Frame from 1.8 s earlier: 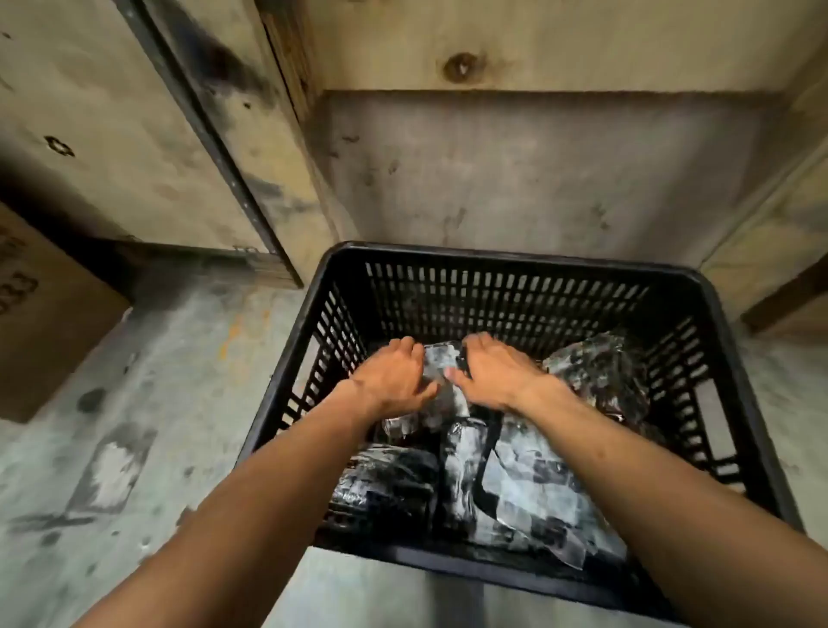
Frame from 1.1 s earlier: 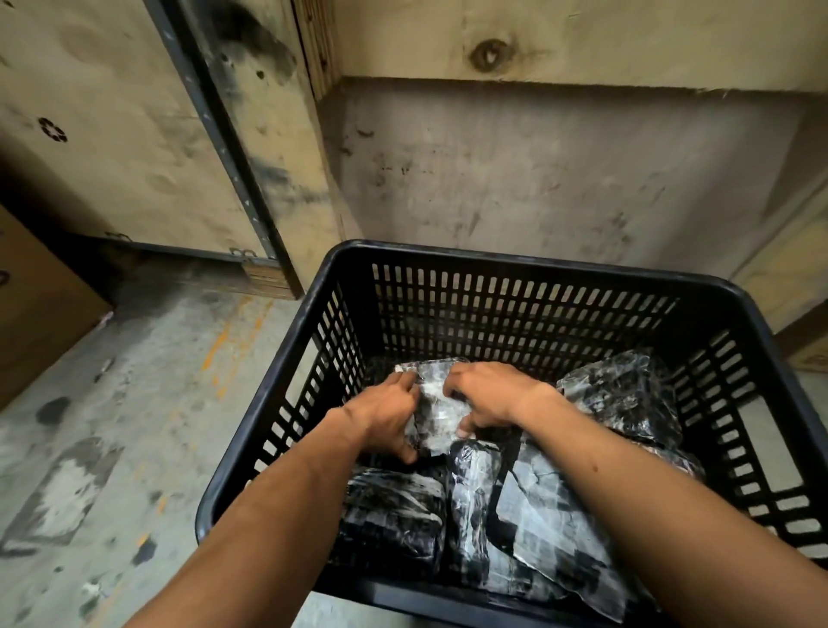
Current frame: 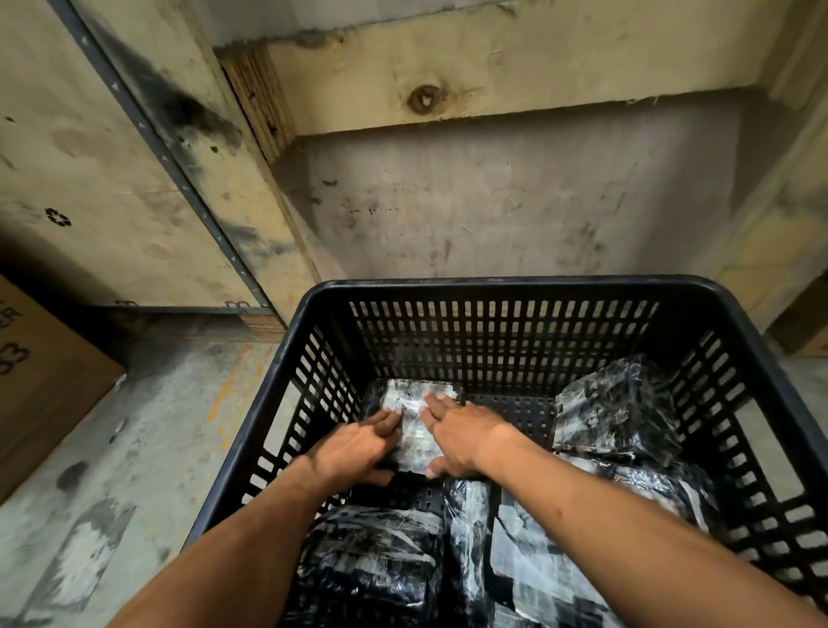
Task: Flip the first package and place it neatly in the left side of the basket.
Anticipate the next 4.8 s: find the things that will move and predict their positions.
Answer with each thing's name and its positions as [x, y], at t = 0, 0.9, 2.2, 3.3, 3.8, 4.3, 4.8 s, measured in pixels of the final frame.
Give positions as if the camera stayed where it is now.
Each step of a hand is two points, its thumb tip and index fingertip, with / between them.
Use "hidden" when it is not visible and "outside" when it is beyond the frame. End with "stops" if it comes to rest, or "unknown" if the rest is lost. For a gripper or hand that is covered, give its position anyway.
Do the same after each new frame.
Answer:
small black wrapped package with white label: [414, 425] [420, 410] [428, 359] [436, 267] [431, 272] [444, 322] [421, 386]
left hand: [394, 466]/[409, 417] [399, 424]/[399, 380] [396, 323]/[401, 275] [412, 298]/[358, 202] [377, 244]/[309, 127] [423, 289]/[380, 214] [403, 440]/[394, 306]
right hand: [431, 465]/[420, 401] [446, 405]/[432, 395] [457, 354]/[445, 291] [470, 254]/[506, 171] [451, 318]/[473, 167] [449, 362]/[477, 221] [430, 425]/[446, 314]

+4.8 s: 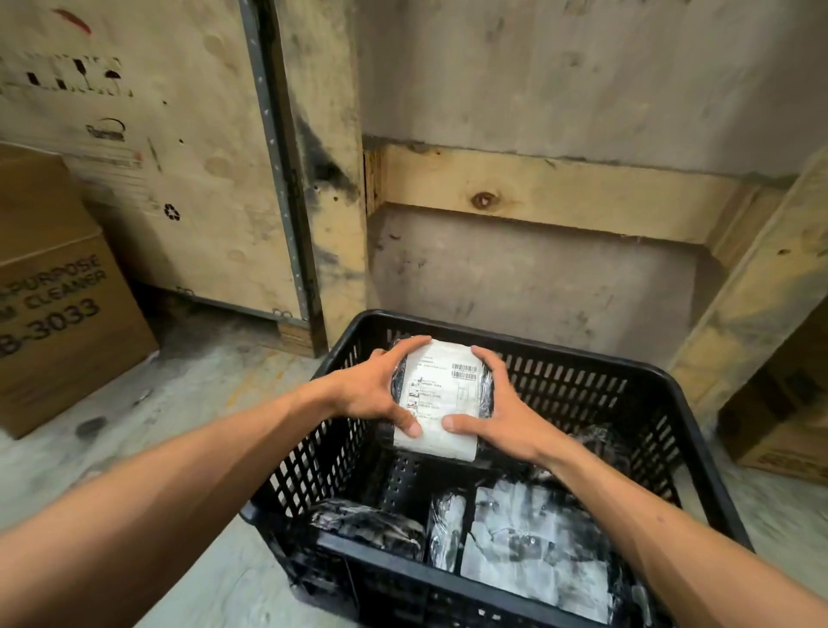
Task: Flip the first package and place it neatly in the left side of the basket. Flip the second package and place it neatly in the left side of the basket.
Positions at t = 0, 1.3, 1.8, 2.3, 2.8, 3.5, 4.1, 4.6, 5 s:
small black wrapped package with white label: [441, 399] [406, 428] [393, 442] [395, 445] [387, 467] stops
black wrapped package with wide white label: [369, 531] [369, 531] [369, 531] [369, 531] [369, 531] [375, 540] [381, 493] [416, 419] [458, 353]
left hand: [420, 436]/[431, 337] [382, 466]/[394, 389] [372, 470]/[397, 400] [379, 458]/[382, 419] [377, 506]/[383, 462] [355, 518]/[364, 516] [369, 489]/[390, 459] [406, 377]/[396, 369] [429, 368]/[436, 307]
right hand: [443, 431]/[467, 352] [406, 451]/[429, 391] [399, 466]/[432, 411] [403, 466]/[425, 418] [400, 504]/[383, 462] [398, 541]/[382, 517] [420, 488]/[410, 468] [440, 417]/[447, 368] [480, 357]/[505, 310]

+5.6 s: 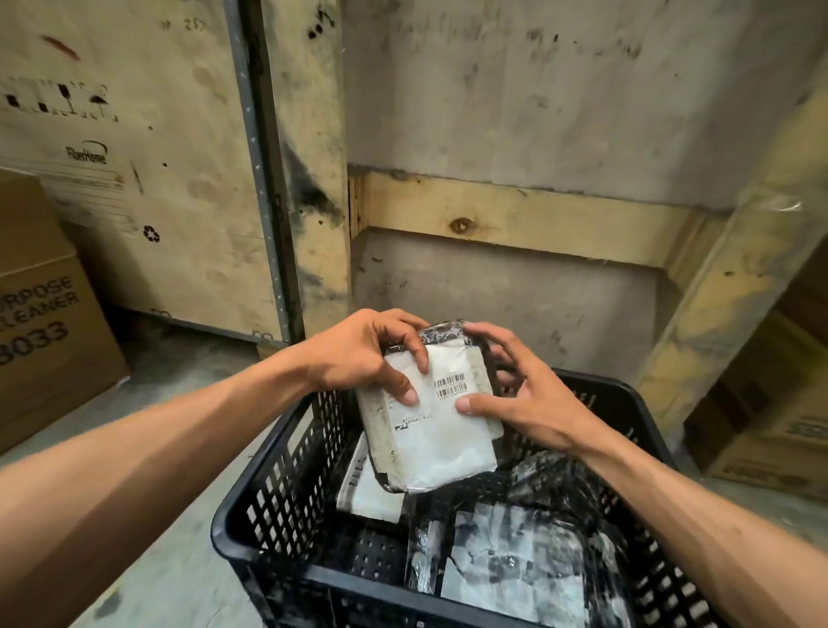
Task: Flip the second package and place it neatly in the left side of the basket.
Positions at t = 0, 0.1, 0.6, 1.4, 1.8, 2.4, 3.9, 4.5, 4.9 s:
black wrapped package with wide white label: [433, 410] [440, 400] [423, 393] [383, 436] [381, 438] [394, 457] stops
large black wrapped package with white label: [520, 563] [520, 563] [520, 563] [520, 563] [520, 563] [520, 563] [511, 548] [488, 422] [516, 383]
left hand: [418, 399]/[432, 368] [424, 384]/[440, 310] [408, 417]/[395, 325] [357, 471]/[365, 401] [364, 483]/[361, 429] [424, 516]/[436, 464] [476, 528]/[503, 478] [463, 400]/[465, 367] [468, 381]/[466, 326]
right hand: [457, 405]/[461, 325] [463, 398]/[473, 329] [434, 450]/[454, 348] [387, 483]/[408, 413] [388, 485]/[407, 419] [472, 505]/[447, 458] [538, 590]/[501, 464] [498, 483]/[489, 401] [556, 383]/[550, 332]

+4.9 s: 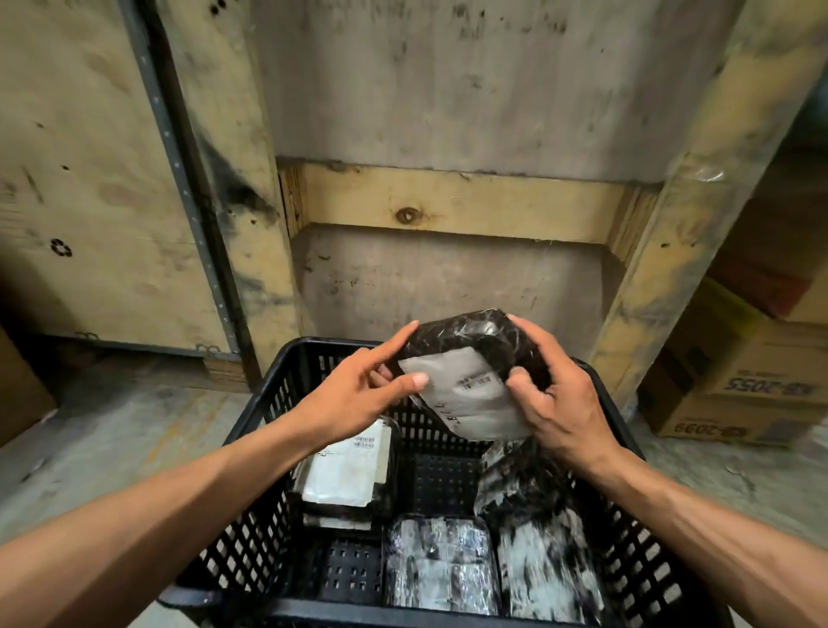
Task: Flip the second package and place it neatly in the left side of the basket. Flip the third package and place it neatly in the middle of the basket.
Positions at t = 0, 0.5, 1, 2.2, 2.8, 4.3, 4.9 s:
large black wrapped package with white label: [472, 373] [463, 369] [432, 381] [356, 440] [354, 444] [343, 440] [343, 440]
black wrapped package with creased white label: [441, 565] [441, 565] [441, 565] [441, 565] [441, 565] [451, 577] [459, 560]
left hand: [424, 376]/[418, 320] [439, 354]/[430, 303] [425, 366]/[391, 317] [335, 481]/[310, 405] [341, 470]/[325, 412] [421, 564]/[429, 556] [436, 548]/[434, 545]
right hand: [512, 368]/[502, 318] [523, 340]/[526, 294] [446, 389]/[494, 315] [347, 494]/[384, 405] [343, 494]/[376, 410] [510, 566]/[459, 551] [491, 544]/[488, 529]

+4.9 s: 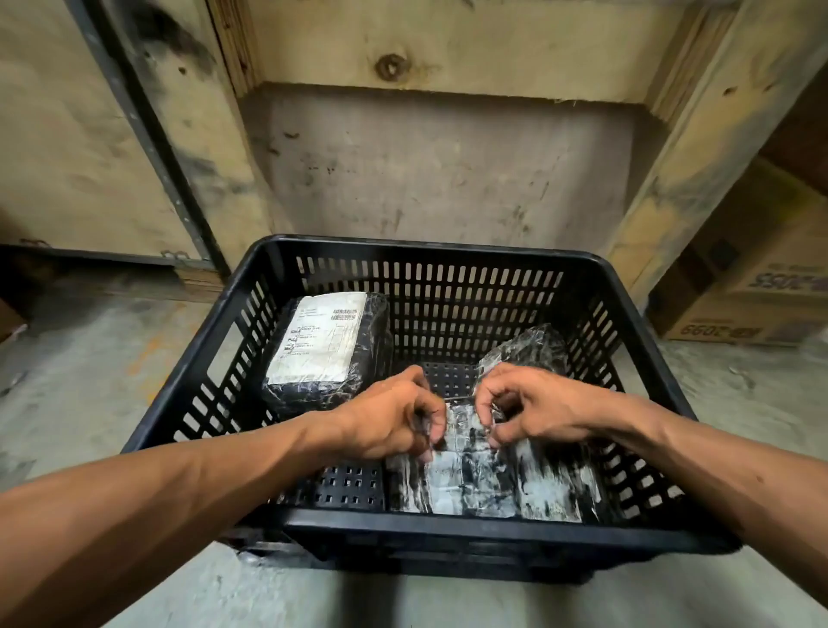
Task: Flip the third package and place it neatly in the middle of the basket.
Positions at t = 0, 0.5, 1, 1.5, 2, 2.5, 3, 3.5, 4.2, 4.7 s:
black wrapped package with creased white label: [453, 464] [455, 380] [455, 314] [459, 299] [450, 315] [448, 359] [449, 365] [447, 352] [408, 319] [403, 299]
black wrapped package with white label: [524, 359] [524, 359] [524, 359] [524, 359] [524, 359] [524, 359] [524, 359] [524, 359] [508, 387] [472, 398]
left hand: [430, 450]/[427, 447] [443, 376]/[451, 311] [436, 302]/[432, 278] [448, 286]/[435, 260] [441, 318]/[421, 256] [442, 376]/[410, 287] [446, 378]/[421, 299] [433, 372]/[421, 286] [389, 344]/[374, 254] [384, 319]/[366, 231]
right hand: [487, 445]/[485, 432] [494, 377]/[488, 307] [491, 310]/[489, 273] [481, 314]/[491, 286] [460, 323]/[492, 254] [460, 361]/[491, 296] [460, 367]/[482, 314] [472, 363]/[481, 298] [509, 429]/[486, 391] [502, 402]/[465, 362]

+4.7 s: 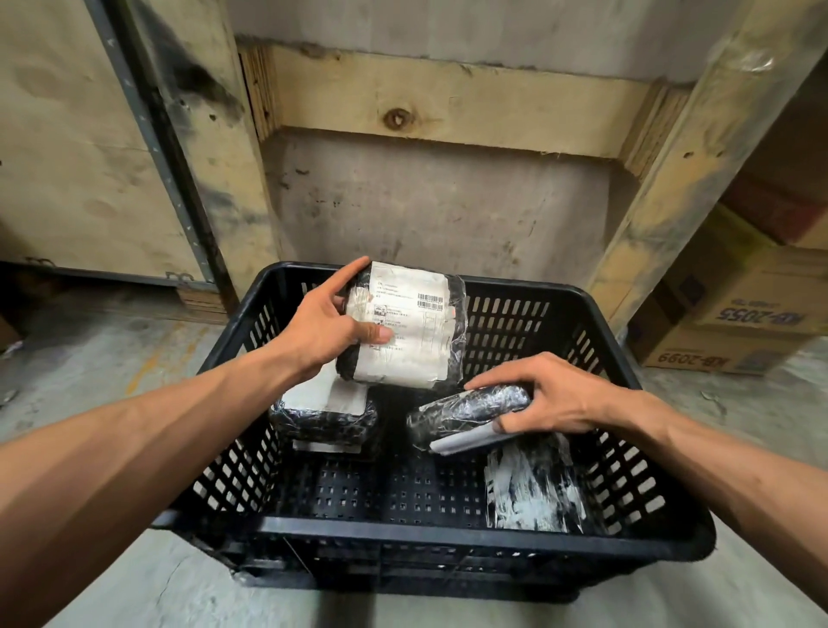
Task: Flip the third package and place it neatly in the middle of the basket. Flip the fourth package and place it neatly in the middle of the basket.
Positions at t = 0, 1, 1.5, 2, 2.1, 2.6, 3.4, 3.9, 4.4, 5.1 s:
black wrapped package with creased white label: [405, 326] [427, 341] [453, 366] [451, 405] [448, 407] [438, 420] [441, 415] [436, 409] [436, 409] hidden
black wrapped package with white label: [470, 418] [365, 499] [365, 499] [365, 499] [365, 499] [365, 499] [365, 499] [365, 499] [354, 483] [400, 440]
left hand: [387, 345]/[372, 263] [410, 357]/[400, 274] [436, 380]/[421, 299] [447, 425]/[416, 342] [440, 427]/[417, 347] [430, 421]/[405, 386] [436, 452]/[419, 393] [361, 483]/[365, 469] [345, 467]/[357, 457] [383, 398]/[408, 378]
right hand: [495, 424]/[462, 385] [452, 443]/[451, 459] [467, 415]/[484, 315] [471, 435]/[481, 353] [466, 436]/[478, 358] [457, 435]/[461, 379] [456, 458]/[454, 382] [426, 493]/[407, 464] [399, 491]/[380, 451] [442, 397]/[432, 371]

